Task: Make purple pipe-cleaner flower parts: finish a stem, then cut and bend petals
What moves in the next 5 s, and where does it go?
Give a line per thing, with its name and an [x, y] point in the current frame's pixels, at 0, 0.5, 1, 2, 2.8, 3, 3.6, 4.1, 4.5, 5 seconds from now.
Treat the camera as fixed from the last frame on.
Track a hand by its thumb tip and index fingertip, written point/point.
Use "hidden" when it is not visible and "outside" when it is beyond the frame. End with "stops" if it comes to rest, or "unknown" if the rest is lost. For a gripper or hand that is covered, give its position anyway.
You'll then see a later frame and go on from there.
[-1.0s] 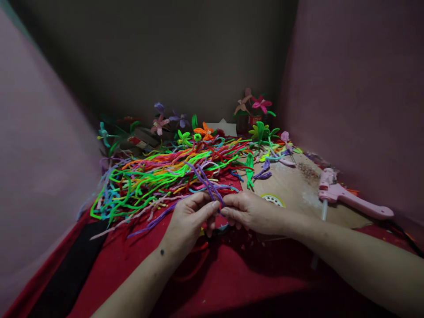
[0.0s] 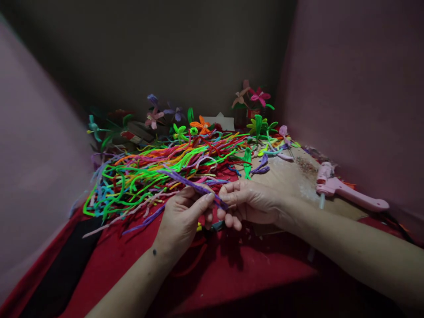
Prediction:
purple pipe cleaner piece: [204, 192] [201, 189] [200, 192] [203, 191] [204, 191] [205, 190] [208, 207] [208, 207] [216, 206] [204, 216]
left hand: [216, 197]/[215, 196] [217, 199]/[216, 198] [215, 195]/[214, 201] [216, 194]/[216, 196] [217, 193]/[217, 196] [216, 193]/[216, 199] [212, 203]/[221, 194] [217, 212]/[216, 215] [219, 205]/[214, 213] [219, 212]/[219, 217]
right hand: [221, 201]/[224, 204] [217, 201]/[223, 200] [220, 201]/[220, 214] [217, 202]/[220, 208] [216, 201]/[219, 209] [218, 201]/[219, 207] [221, 201]/[223, 205] [223, 213]/[224, 220] [227, 209]/[226, 218] [228, 211]/[228, 220]

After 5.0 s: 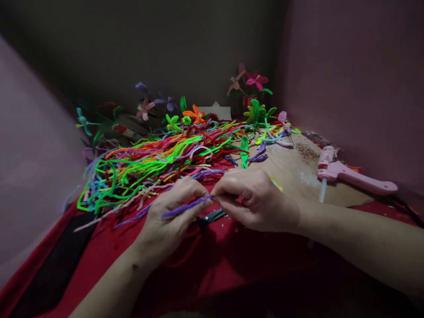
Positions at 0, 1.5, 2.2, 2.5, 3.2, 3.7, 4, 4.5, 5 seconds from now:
purple pipe cleaner piece: [192, 204] [212, 199] [208, 207] [208, 204] [208, 205] [211, 179] [216, 184] [216, 186] [219, 194]
left hand: [209, 200]/[210, 205] [205, 192]/[205, 201] [207, 190]/[205, 199] [204, 189]/[206, 194] [210, 187]/[209, 187] [210, 186]/[209, 194] [218, 192]/[219, 198] [223, 197]/[221, 209] [226, 204]/[213, 218]
right hand: [218, 198]/[219, 208] [211, 197]/[213, 204] [209, 200]/[211, 204] [203, 209]/[210, 212] [203, 199]/[210, 207] [210, 181]/[211, 192] [212, 181]/[211, 189] [210, 184]/[213, 192] [211, 182]/[215, 188]

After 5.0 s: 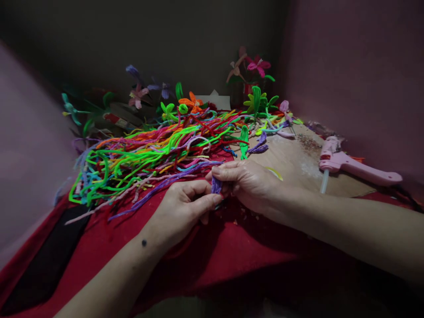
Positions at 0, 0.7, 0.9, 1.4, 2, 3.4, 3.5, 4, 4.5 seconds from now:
purple pipe cleaner piece: [216, 185] [217, 169] [217, 170] [214, 171] [211, 172] [218, 181] [219, 181] [216, 179] [215, 182]
left hand: [223, 195]/[210, 210] [221, 190]/[220, 190] [219, 190]/[222, 180] [204, 178]/[204, 192] [208, 188]/[203, 192] [208, 194]/[212, 193] [210, 195]/[214, 194] [208, 193]/[211, 198] [208, 189]/[208, 195]
right hand: [208, 172]/[212, 179] [211, 163]/[219, 167] [211, 162]/[220, 168] [210, 167]/[217, 170] [212, 181]/[208, 176] [218, 191]/[216, 189] [218, 193]/[218, 191] [213, 191]/[213, 190] [213, 188]/[209, 191]

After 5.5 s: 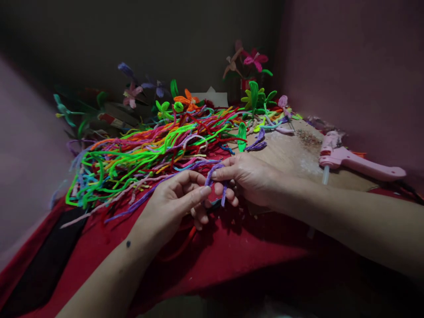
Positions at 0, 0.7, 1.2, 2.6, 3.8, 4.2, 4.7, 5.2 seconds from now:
purple pipe cleaner piece: [213, 176] [212, 181] [202, 166] [208, 169] [208, 176] [205, 188] [201, 189] [203, 193]
left hand: [214, 190]/[208, 187] [212, 189]/[212, 192] [203, 181]/[198, 183] [206, 187]/[203, 187] [204, 187]/[202, 193] [201, 181]/[203, 173] [198, 181]/[197, 183] [199, 192]/[200, 197]
right hand: [211, 178]/[214, 185] [207, 170]/[211, 185] [206, 178]/[210, 176] [203, 175]/[205, 179] [201, 178]/[204, 185] [192, 199]/[210, 206] [194, 199]/[205, 205] [205, 197]/[208, 207]

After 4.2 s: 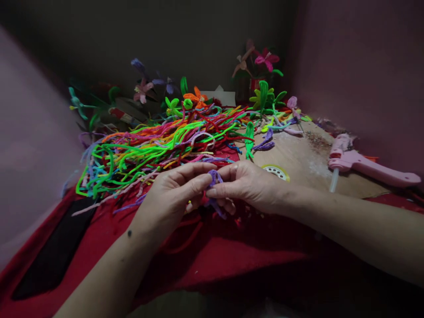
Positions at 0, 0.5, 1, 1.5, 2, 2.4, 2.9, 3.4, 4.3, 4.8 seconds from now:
purple pipe cleaner piece: [214, 183] [210, 184] [211, 189] [215, 189] [215, 196] [207, 181] [209, 193] [211, 160] [204, 168] [209, 174]
left hand: [211, 176]/[212, 169] [208, 176]/[206, 178] [208, 187]/[208, 192] [204, 182]/[204, 185] [209, 184]/[209, 187] [213, 181]/[210, 182] [213, 180]/[210, 189] [216, 173]/[214, 176] [206, 163]/[202, 168] [211, 166]/[209, 173]
right hand: [202, 193]/[220, 201] [203, 193]/[214, 200] [213, 192]/[217, 202] [209, 185]/[214, 196] [214, 194]/[216, 200] [210, 190]/[217, 193] [213, 195]/[215, 196] [213, 175]/[220, 173] [203, 167]/[209, 180] [208, 168]/[216, 179]

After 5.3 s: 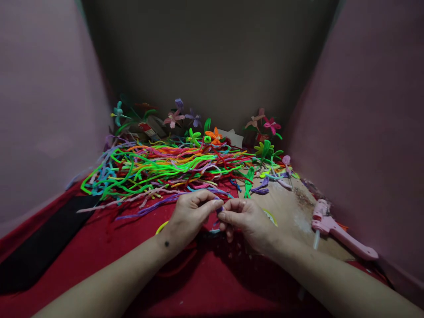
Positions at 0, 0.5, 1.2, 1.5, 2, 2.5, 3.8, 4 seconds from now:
purple pipe cleaner piece: [220, 211] [221, 209] [217, 217] [215, 217] [215, 216] [228, 197] [229, 202] [227, 207]
left hand: [220, 202]/[221, 210] [221, 192]/[219, 205] [210, 214]/[211, 220] [210, 207]/[211, 211] [219, 206]/[215, 208] [222, 206]/[219, 204] [227, 223]/[225, 226] [226, 215]/[226, 203]
right hand: [216, 214]/[223, 219] [218, 215]/[226, 221] [216, 224]/[222, 227] [214, 224]/[219, 226] [215, 223]/[219, 227] [224, 203]/[228, 206] [221, 210]/[221, 211] [219, 217]/[221, 220]

